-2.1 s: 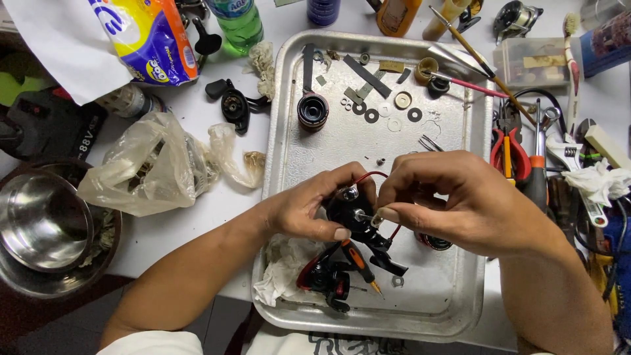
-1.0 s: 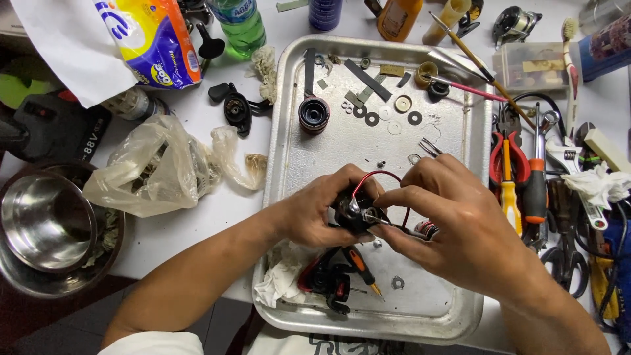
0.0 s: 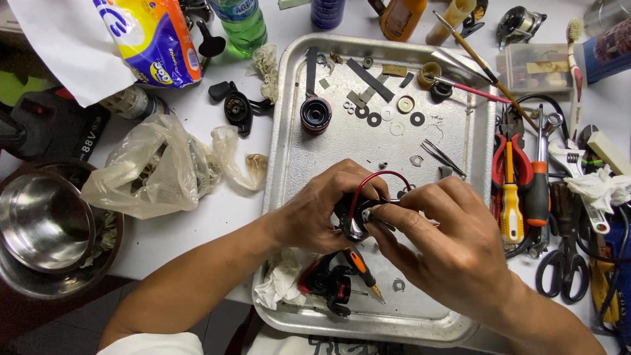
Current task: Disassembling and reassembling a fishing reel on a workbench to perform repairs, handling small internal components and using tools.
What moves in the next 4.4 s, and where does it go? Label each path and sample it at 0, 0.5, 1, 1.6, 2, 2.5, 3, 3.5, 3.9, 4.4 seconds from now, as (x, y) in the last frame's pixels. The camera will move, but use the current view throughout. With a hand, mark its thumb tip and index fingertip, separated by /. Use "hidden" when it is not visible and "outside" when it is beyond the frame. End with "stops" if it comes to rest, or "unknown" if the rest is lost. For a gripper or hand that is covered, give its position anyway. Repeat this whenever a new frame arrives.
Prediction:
black spinning reel with red bail: (355, 211) (357, 211) (359, 218) (358, 214) (357, 210) (357, 216) (357, 216) (361, 200) (358, 192) (360, 179)
small silver rotor nut: (368, 214) (366, 214) (366, 223) (362, 216) (360, 211) (362, 217) (362, 215) (373, 200) (371, 189) (364, 175)
left hand: (375, 233)/(372, 196) (377, 234)/(371, 197) (375, 237)/(373, 201) (374, 244)/(371, 196) (369, 243)/(368, 196) (372, 251)/(381, 207) (371, 248)/(383, 174) (376, 237)/(380, 187) (373, 224)/(371, 174) (375, 210)/(369, 163)
right hand: (369, 223)/(380, 209) (373, 223)/(379, 208) (381, 233)/(385, 212) (377, 236)/(394, 208) (380, 238)/(391, 211) (380, 251)/(380, 225) (381, 249)/(384, 225) (389, 217)/(399, 183) (419, 188)/(427, 163) (504, 140)/(512, 134)

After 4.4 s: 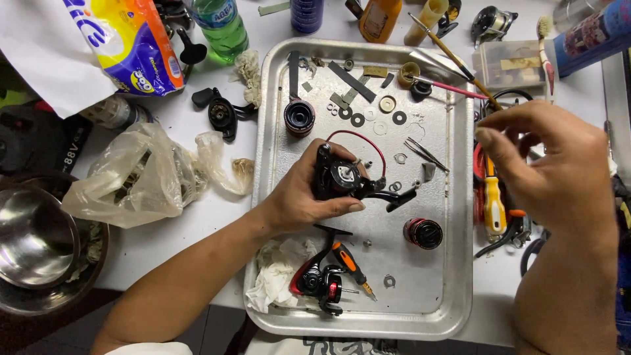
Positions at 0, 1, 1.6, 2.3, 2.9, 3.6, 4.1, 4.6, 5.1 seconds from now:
black spinning reel with red bail: (342, 178) (351, 204) (325, 165) (325, 163) (325, 163) (276, 127) (312, 154) (335, 180) (347, 206)
long chrome ring wrench: (526, 164) (526, 164) (526, 164) (526, 164) (526, 164) (526, 164) (526, 164) (564, 163) (506, 204)
small silver rotor nut: (346, 175) hidden (327, 157) (325, 156) (323, 157) (316, 152) (311, 149) (336, 177) (347, 205)
left hand: (358, 208)/(350, 162) (366, 232)/(360, 182) (348, 194)/(331, 145) (341, 191)/(329, 147) (342, 188)/(336, 151) (283, 145)/(273, 101) (334, 177)/(325, 141) (354, 205)/(349, 167) (358, 232)/(362, 192)
right hand: (477, 135)/(485, 129) (387, 203)/(395, 189) (394, 201)/(390, 183) (540, 146)/(551, 149) (630, 182)/outside (564, 148)/(563, 144) (522, 146)/(535, 153) (567, 128)/(569, 130) (482, 210)/(467, 182)

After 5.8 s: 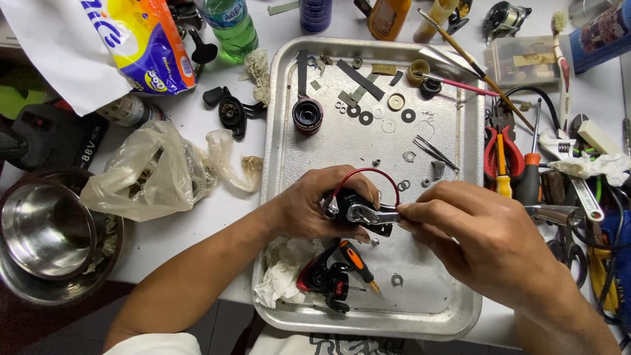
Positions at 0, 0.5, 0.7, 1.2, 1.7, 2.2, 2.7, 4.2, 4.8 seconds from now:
black spinning reel with red bail: (353, 209) (347, 225) (346, 218) (350, 213) (349, 212) (347, 219) (350, 227) (350, 235) (353, 240)
long chrome ring wrench: (463, 214) (457, 219) (476, 217) (543, 227) (474, 170) (458, 160) (445, 162) (439, 166) (433, 169)
small silver rotor nut: (355, 213) (351, 231) (351, 220) (354, 215) (353, 215) (351, 224) (353, 233) (353, 240) (355, 246)
left hand: (364, 242)/(368, 199) (353, 268)/(369, 229) (354, 255)/(370, 215) (364, 244)/(374, 212) (362, 243)/(372, 205) (356, 252)/(370, 213) (353, 259)/(379, 230) (354, 267)/(376, 243) (354, 270)/(377, 251)
right hand: (410, 225)/(403, 213) (399, 237)/(398, 229) (417, 243)/(419, 216) (628, 229)/outside (534, 138)/(507, 148) (494, 131)/(475, 140) (475, 133)/(460, 138) (465, 132)/(450, 142) (454, 133)/(441, 145)

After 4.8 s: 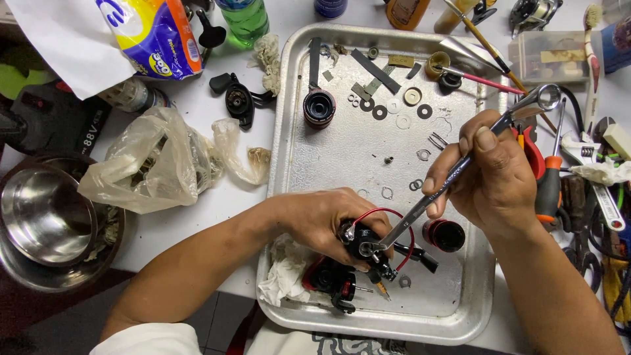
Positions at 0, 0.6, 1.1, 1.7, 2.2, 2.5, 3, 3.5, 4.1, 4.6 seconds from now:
black spinning reel with red bail: (364, 242) (363, 234) (363, 232) (364, 228) (363, 222) (364, 224) (367, 224) (363, 194) (365, 174) (380, 170)
long chrome ring wrench: (457, 172) (534, 189) (476, 170) (473, 167) (474, 165) (476, 167) (494, 168) (623, 199) (573, 203) (574, 216)
small silver rotor nut: (366, 248) (367, 237) (367, 238) (368, 233) (367, 225) (368, 229) (371, 226) (366, 192) hidden hidden
left hand: (364, 273)/(389, 255) (368, 262)/(394, 239) (369, 262)/(393, 232) (372, 257)/(393, 226) (378, 250)/(392, 221) (376, 252)/(395, 227) (380, 253)/(399, 223) (376, 226)/(378, 179) (352, 166)/(373, 137) (351, 155)/(389, 116)
right hand: (482, 133)/(465, 146) (626, 126)/(591, 141) (517, 131)/(493, 143) (509, 128)/(489, 137) (512, 130)/(491, 136) (512, 130)/(493, 140) (535, 133)/(508, 151) (619, 182)/(603, 183) (555, 155)/(589, 169) (461, 163)/(431, 159)

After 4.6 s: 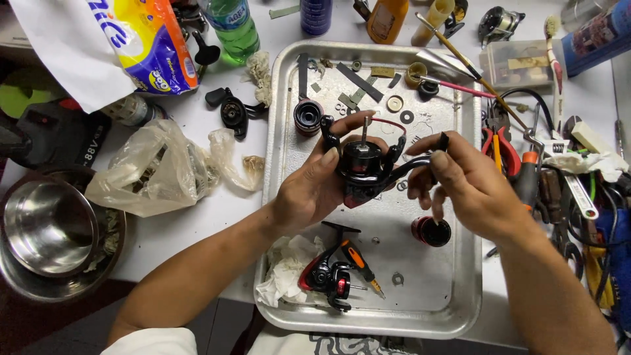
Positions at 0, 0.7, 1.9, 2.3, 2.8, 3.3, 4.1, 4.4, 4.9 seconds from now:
black spinning reel with red bail: (364, 167) (369, 157) (360, 157) (360, 156) (354, 163) (355, 186) (324, 141) stops
small silver rotor nut: hidden hidden hidden hidden (356, 153) (357, 188) (324, 138) (328, 140) (330, 140)
left hand: (336, 151)/(369, 117) (319, 142)/(336, 123) (335, 149)/(331, 107) (325, 153)/(348, 121) (357, 201)/(360, 140) (372, 209)/(369, 161) (348, 159)/(329, 120) stops
right hand: (436, 156)/(411, 156) (446, 143)/(422, 152) (432, 151)/(409, 154) (432, 155)/(411, 154) (424, 173)/(410, 165) (421, 173)/(408, 163) (395, 191)/(396, 181) (382, 205)/(388, 188) (388, 203)/(387, 188)

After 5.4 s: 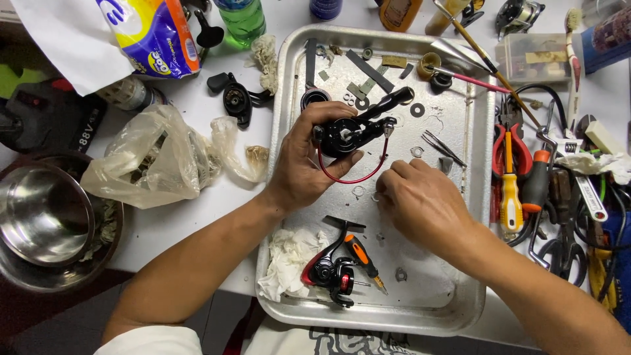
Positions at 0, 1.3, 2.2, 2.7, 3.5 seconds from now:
black spinning reel with red bail: (343, 136) (364, 188) (365, 193) (371, 193) (372, 194)
small silver rotor nut: (345, 134) (370, 187) (369, 192) (376, 193) (377, 194)
left hand: (364, 154)/(348, 116) (356, 211)/(379, 170) (365, 204)/(378, 178) (373, 211)/(386, 177) (368, 205)/(383, 185)
right hand: (387, 202)/(389, 192) (380, 186)/(379, 178) (378, 187)/(380, 182) (402, 168)/(405, 174) (426, 159)/(420, 144)

